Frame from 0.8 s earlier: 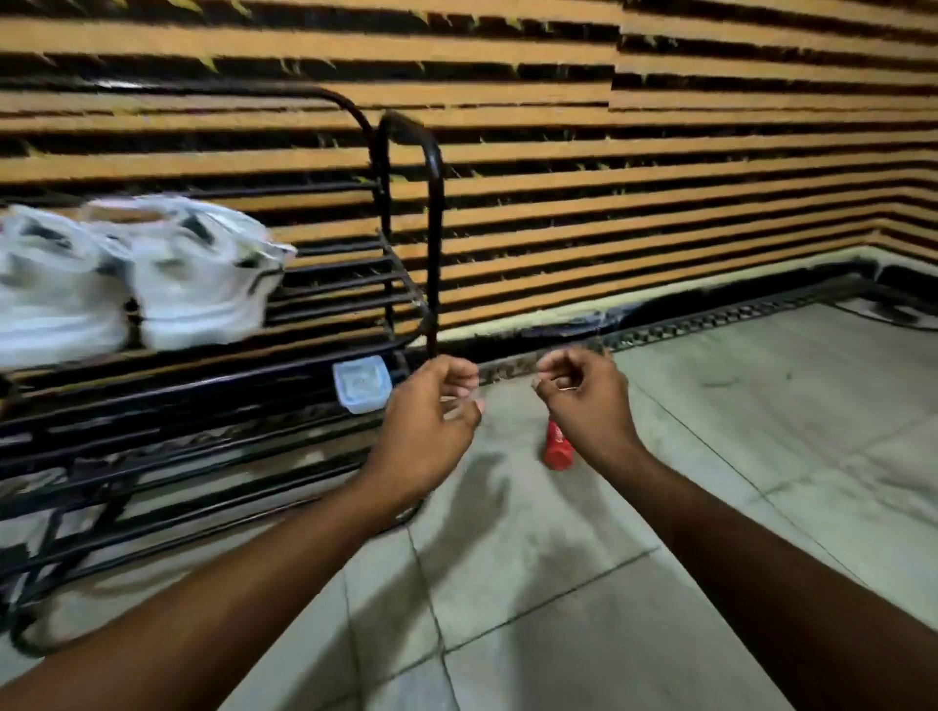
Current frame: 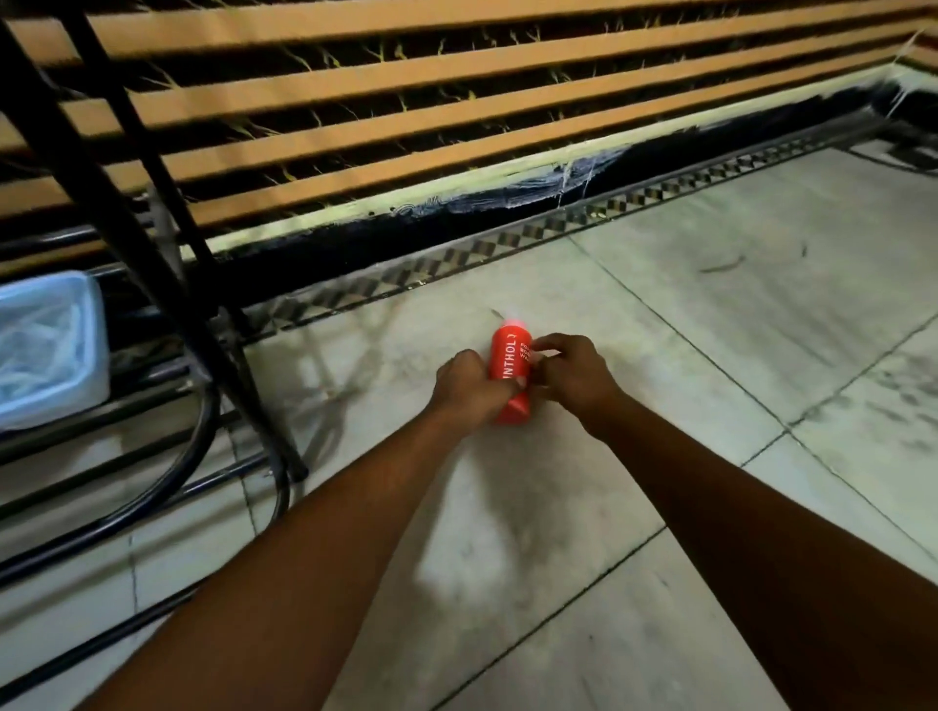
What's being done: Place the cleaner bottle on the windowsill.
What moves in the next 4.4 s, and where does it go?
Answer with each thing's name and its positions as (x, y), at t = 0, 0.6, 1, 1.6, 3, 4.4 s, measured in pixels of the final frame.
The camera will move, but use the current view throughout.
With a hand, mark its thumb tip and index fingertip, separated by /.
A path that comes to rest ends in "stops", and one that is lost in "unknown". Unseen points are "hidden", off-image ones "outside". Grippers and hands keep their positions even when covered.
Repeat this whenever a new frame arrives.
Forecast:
red pump cleaner bottle: (510, 368) (535, 238) hidden hidden hidden hidden
left hand: (523, 377)/(491, 372) (534, 318)/(513, 279) unknown
right hand: (536, 363)/(528, 351) (512, 230)/(521, 223) unknown

